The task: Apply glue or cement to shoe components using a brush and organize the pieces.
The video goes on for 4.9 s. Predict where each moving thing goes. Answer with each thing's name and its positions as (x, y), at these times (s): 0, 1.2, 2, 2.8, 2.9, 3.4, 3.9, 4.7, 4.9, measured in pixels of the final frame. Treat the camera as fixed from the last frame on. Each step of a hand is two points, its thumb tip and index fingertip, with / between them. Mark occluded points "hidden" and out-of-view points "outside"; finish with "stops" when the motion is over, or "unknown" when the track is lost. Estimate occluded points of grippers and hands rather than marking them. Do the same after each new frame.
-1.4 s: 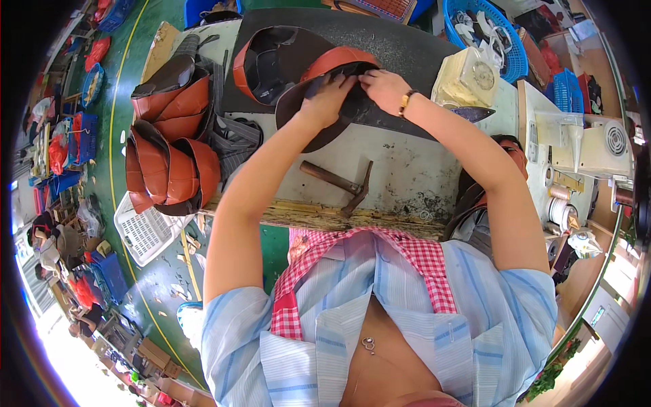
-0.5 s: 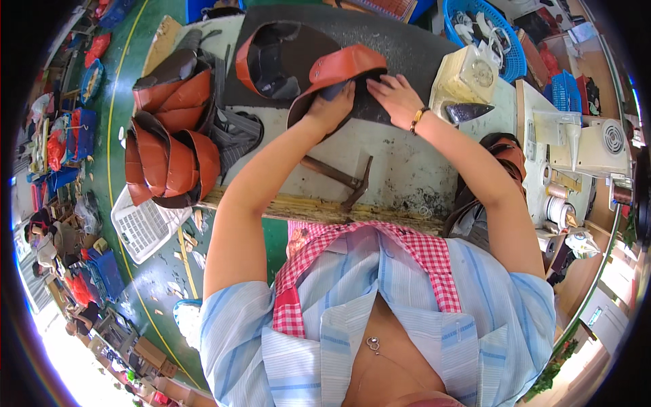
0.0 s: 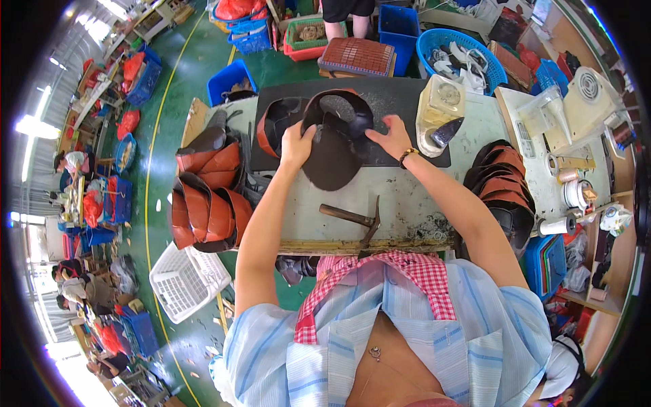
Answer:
brown leather shoe upper: (336, 134) (354, 183) (360, 184) (491, 230) (484, 230) (464, 220) (464, 220) hidden hidden
brown leather shoe upper: (280, 124) (280, 124) (280, 124) (295, 124) (298, 127) (320, 126) (327, 130) (307, 138) (320, 129)
left hand: (313, 125)/(313, 122) (329, 179)/(326, 151) (328, 190)/(323, 160) (314, 137)/(311, 116) (292, 132)/(276, 110) (283, 136)/(270, 113) (302, 164)/(304, 144) (321, 154)/(324, 137) (326, 158)/(330, 139)
right hand: (375, 129)/(382, 118) (378, 161)/(371, 152) (387, 161)/(375, 140) (530, 215)/(536, 206) (519, 216)/(528, 205) (425, 173)/(409, 153) (335, 160)/(313, 138) (341, 133)/(325, 124) (350, 120)/(333, 103)

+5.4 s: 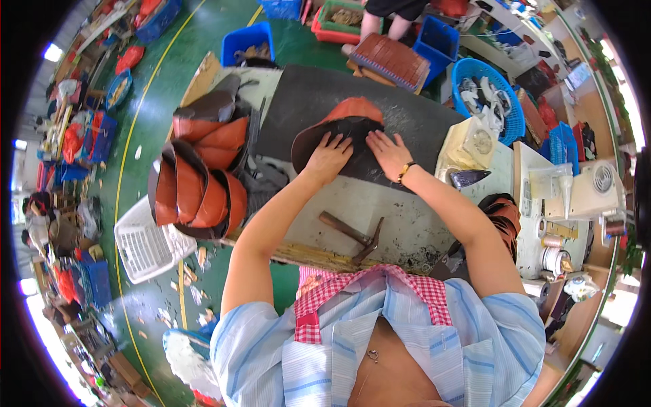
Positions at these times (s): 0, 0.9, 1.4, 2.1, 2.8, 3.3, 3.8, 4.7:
brown leather shoe upper: (341, 132) (451, 281) (488, 251) (460, 270) stops
brown leather shoe upper: (203, 116) (203, 116) (204, 119) (205, 123) (350, 133) (350, 135) (325, 156) (332, 147)
left hand: (337, 160)/(350, 145) (457, 246)/(444, 246) (483, 220)/(467, 208) (213, 138)/(193, 111) (326, 168)/(327, 162) (319, 170)/(322, 161) (306, 148)/(308, 143) (331, 169)/(348, 156)
right hand: (383, 157)/(371, 138) (490, 282)/(487, 277) (517, 247)/(521, 243) (499, 225)/(501, 216) (386, 166)/(375, 156) (375, 179)/(356, 161) (361, 143)/(347, 129) (374, 173)/(353, 154)

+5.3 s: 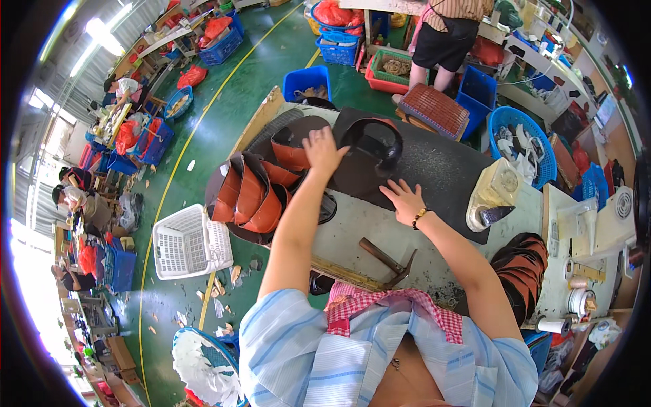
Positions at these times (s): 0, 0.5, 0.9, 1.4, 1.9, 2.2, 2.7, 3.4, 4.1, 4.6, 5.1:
brown leather shoe upper: (299, 143) (396, 178) (396, 182) (385, 199) (388, 189) (385, 187) (363, 170) (358, 161) stops
brown leather shoe upper: (223, 193) (223, 193) (223, 193) (223, 193) (223, 193) (223, 193) (223, 193) (222, 194) (408, 177) (407, 176) (385, 187)
left hand: (345, 147)/(329, 131) (366, 206)/(370, 201) (367, 213)/(370, 202) (350, 201)/(352, 199) (379, 211)/(388, 191) (379, 213)/(389, 198) (343, 170)/(343, 163) (225, 182)/(220, 186) (381, 214)/(382, 206) (383, 207)/(388, 203) (382, 208)/(392, 195)
right hand: (399, 209)/(384, 187) (408, 187)/(393, 179) (397, 214)/(385, 201) (393, 191)/(381, 183) (419, 195)/(412, 174) (414, 235)/(394, 205) (408, 231)/(392, 209) (422, 240)/(410, 232) (407, 202)/(393, 189) (427, 209)/(413, 194) (411, 191)/(398, 172)

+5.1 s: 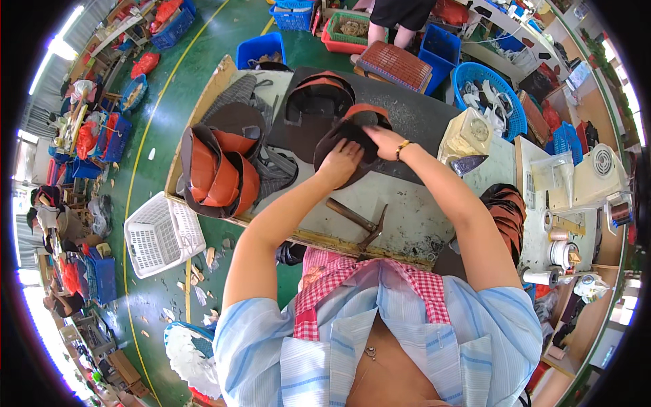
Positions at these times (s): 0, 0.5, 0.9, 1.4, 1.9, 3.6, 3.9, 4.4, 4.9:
brown leather shoe upper: (351, 142) (370, 135) (313, 135) (305, 117) stops
brown leather shoe upper: (200, 165) (200, 165) (200, 165) (196, 159) (365, 132) (361, 146) (362, 145) (324, 153) (286, 154)
brown leather shoe upper: (224, 181) (224, 181) (224, 181) (224, 181) (224, 181) (224, 181) (224, 181) (224, 181) (212, 163)
left hand: (349, 164)/(358, 150) (358, 144)/(369, 126) (290, 136)/(286, 130) (203, 149)/(198, 158) (340, 165)/(342, 154) (347, 171)/(362, 154) (351, 169)/(365, 152) (300, 151)/(295, 151) (229, 148)/(229, 154)
right hand: (379, 145)/(363, 126) (397, 173)/(369, 155) (385, 185)/(368, 172) (396, 201)/(379, 195) (391, 158)/(376, 148) (398, 180)/(380, 154) (392, 184)/(385, 154) (402, 185)/(384, 161) (391, 196)/(375, 185)

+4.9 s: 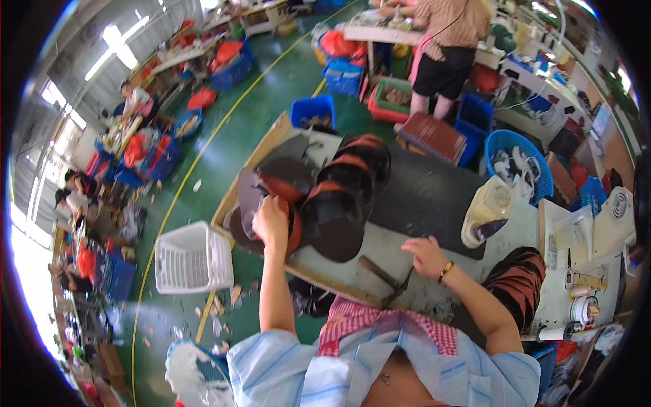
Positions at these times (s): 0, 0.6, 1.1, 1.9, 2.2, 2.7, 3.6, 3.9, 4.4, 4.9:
brown leather shoe upper: (264, 207) (406, 187) (408, 193) (406, 217) (407, 210) (397, 235) (332, 238) stops
brown leather shoe upper: (277, 232) (277, 232) (277, 232) (277, 232) (277, 232) (277, 232) (277, 232) (259, 230) (253, 223) (396, 190)
left hand: (281, 197)/(279, 202) (378, 225)/(380, 215) (383, 223)/(385, 220) (395, 239)/(403, 221) (396, 232)/(409, 218) (382, 225)/(385, 216) (258, 215)/(243, 203) (277, 225)/(270, 224) (297, 235)/(293, 229) (399, 223)/(402, 206)
right hand: (418, 259)/(405, 248) (425, 224)/(413, 210) (426, 228)/(414, 215) (431, 233)/(429, 230) (430, 255)/(414, 222) (416, 270)/(399, 246) (424, 273)/(415, 264) (423, 272)/(415, 263) (418, 270)/(407, 264) (416, 215)/(417, 198)

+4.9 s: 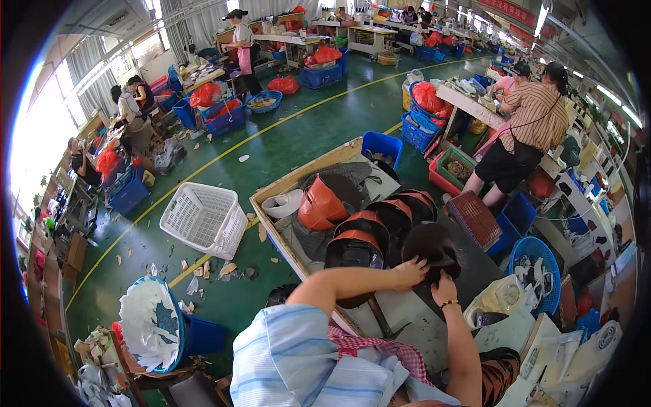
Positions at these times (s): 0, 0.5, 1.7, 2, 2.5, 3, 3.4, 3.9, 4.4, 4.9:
brown leather shoe upper: (430, 252) (422, 256) (414, 258) (414, 261) (413, 259) (411, 262) (409, 261) (408, 262) (413, 265) (418, 271)
dark glue brush: (489, 318) (489, 318) (489, 318) (489, 318) (489, 318) (489, 318) (489, 322) (480, 324) (445, 287) (433, 278)
left hand: (416, 282)/(426, 269) (408, 270)/(410, 265) (403, 280)/(416, 274) (403, 281)/(412, 276) (420, 270)/(422, 265) (428, 263)/(428, 260) (425, 262)/(437, 259) (428, 262)/(430, 259) (431, 260)/(438, 263) (430, 262)/(437, 265)
right hand: (433, 282)/(441, 268) (438, 283)/(436, 279) (425, 281)/(427, 264) (431, 288)/(427, 278) (427, 281)/(431, 271) (425, 297)/(428, 279) (502, 319)/(515, 325) (494, 324)/(490, 329) (454, 294)/(452, 293) (427, 285)/(430, 285)

